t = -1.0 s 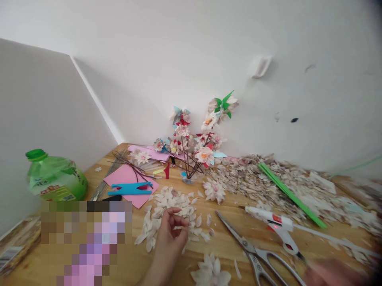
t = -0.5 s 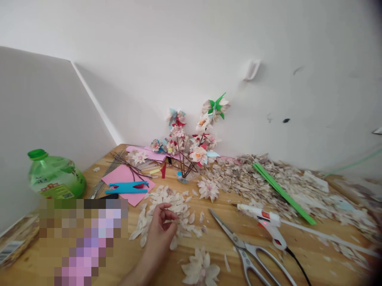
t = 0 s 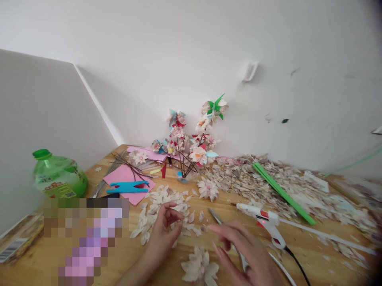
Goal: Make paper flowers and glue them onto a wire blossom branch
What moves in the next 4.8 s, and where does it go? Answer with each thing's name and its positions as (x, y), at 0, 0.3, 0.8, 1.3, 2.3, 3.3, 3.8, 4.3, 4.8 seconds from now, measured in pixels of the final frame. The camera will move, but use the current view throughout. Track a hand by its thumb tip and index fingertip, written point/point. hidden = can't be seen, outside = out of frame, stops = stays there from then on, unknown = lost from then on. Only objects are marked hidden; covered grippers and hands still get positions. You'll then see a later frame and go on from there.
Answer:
white hot glue gun: (264, 217) (264, 217) (264, 217) (264, 217) (264, 217) (274, 217) (245, 250) (240, 253) (239, 254)
small white petal: (174, 225) (186, 229) (191, 245) (189, 234) (190, 230) (189, 228) (191, 226) stops
left hand: (182, 221)/(176, 206) (187, 230)/(183, 207) (189, 241)/(188, 216) (184, 234)/(183, 209) (191, 229)/(187, 213) (189, 224)/(183, 214) stops
right hand: (223, 252)/(212, 232) (197, 244)/(194, 212) (197, 238)/(189, 222) (196, 226)/(198, 211) (199, 226)/(204, 216) (263, 221)/(261, 219) (234, 254)/(238, 259) (235, 260)/(233, 258) (234, 261)/(231, 249)

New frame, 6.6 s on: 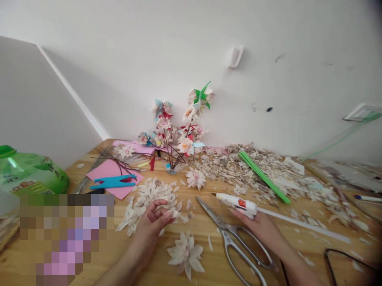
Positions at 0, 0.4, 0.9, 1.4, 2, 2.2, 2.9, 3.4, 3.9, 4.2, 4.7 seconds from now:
white paper flower with pink center: (186, 253) (186, 253) (184, 254) (198, 258) (209, 260) (212, 245) (211, 239) (210, 233) (212, 237) stops
small white petal: (174, 213) (172, 212) (170, 213) (174, 218) (179, 227) (168, 211) stops
left hand: (171, 211)/(165, 202) (169, 211)/(164, 203) (168, 211)/(163, 203) (170, 216)/(165, 208) (174, 228)/(169, 216) (165, 210)/(158, 204) stops
right hand: (234, 210)/(232, 208) (240, 216)/(242, 209) (191, 265)/(189, 251) (203, 244)/(203, 247) (207, 242)/(208, 245) (210, 233)/(204, 233) (207, 234)/(199, 226) (207, 226)/(204, 221) (207, 226)/(198, 221) (209, 232)/(203, 226) (209, 230)/(204, 224)

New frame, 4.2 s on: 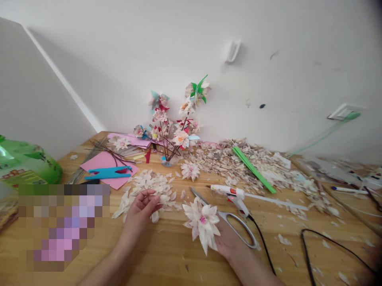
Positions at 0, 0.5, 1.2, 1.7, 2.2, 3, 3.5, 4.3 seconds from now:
white paper flower with pink center: (202, 222) (203, 220) (193, 246) (195, 235) (199, 244) (198, 245) (196, 247) (193, 245)
small white petal: (162, 198) (163, 199) (179, 221) (190, 232) hidden hidden hidden hidden
left hand: (158, 195)/(153, 192) (159, 195)/(154, 193) (172, 220)/(171, 210) (171, 247)/(193, 238) (173, 241)/(191, 225) (176, 244)/(196, 228) (164, 259)/(191, 221) (162, 258)/(190, 225)
right hand: (200, 216)/(195, 211) (201, 214)/(197, 209) (196, 232)/(196, 227) (210, 234)/(201, 224) (203, 237)/(205, 221) (202, 239)/(205, 225) (201, 239)/(205, 227) (196, 231)/(204, 221)

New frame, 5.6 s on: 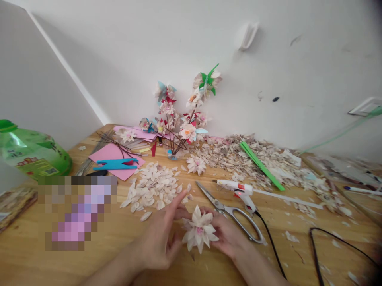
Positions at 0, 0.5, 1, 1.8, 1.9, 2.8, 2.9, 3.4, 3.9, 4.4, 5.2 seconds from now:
white paper flower with pink center: (199, 230) (202, 227) (203, 226) (203, 218) (204, 220) (204, 213) (204, 213) (204, 215) (190, 225) (187, 227) (193, 217)
left hand: (174, 239)/(185, 192) (187, 216)/(180, 187) (189, 215)/(182, 187) (173, 219)/(189, 197) (176, 218)/(185, 189) (115, 166)/(116, 167) (116, 166)/(116, 167) (136, 171)/(140, 180) (124, 166)/(132, 189) (148, 175)/(145, 174) (184, 209)/(185, 193)
right hand: (200, 224)/(203, 216) (202, 222)/(200, 213) (203, 222)/(202, 214) (205, 215)/(204, 206) (205, 219)/(206, 210) (206, 208)/(207, 204) (206, 209)/(208, 205) (206, 212)/(207, 204) (200, 224)/(200, 224) (195, 230)/(191, 228) (199, 211)/(206, 205)

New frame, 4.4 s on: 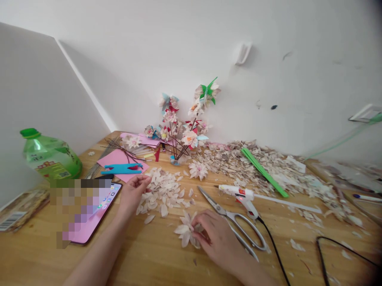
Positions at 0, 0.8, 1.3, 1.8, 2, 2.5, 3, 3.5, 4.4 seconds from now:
white paper flower with pink center: (189, 230) (195, 219) (190, 219) (179, 225) (176, 220) (172, 210) (172, 212) (163, 200) (182, 212)
brown wire branch with white blossoms: (133, 141) (133, 141) (133, 141) (133, 141) (133, 141) (133, 141) (130, 134) (141, 138) (173, 181)
left hand: (153, 178)/(149, 178) (186, 210)/(187, 196) (186, 219)/(186, 190) (179, 218)/(181, 197) (179, 212)/(177, 193) (170, 205)/(169, 186) (170, 206)/(167, 185) (160, 196)/(159, 181) (180, 208)/(178, 193)
right hand: (197, 233)/(193, 230) (201, 214)/(207, 208) (195, 216)/(199, 207) (182, 216)/(187, 205) (176, 187)/(183, 181) (159, 150)/(161, 147) (157, 141)/(158, 140) (185, 174)/(183, 174) (212, 227)/(213, 228)

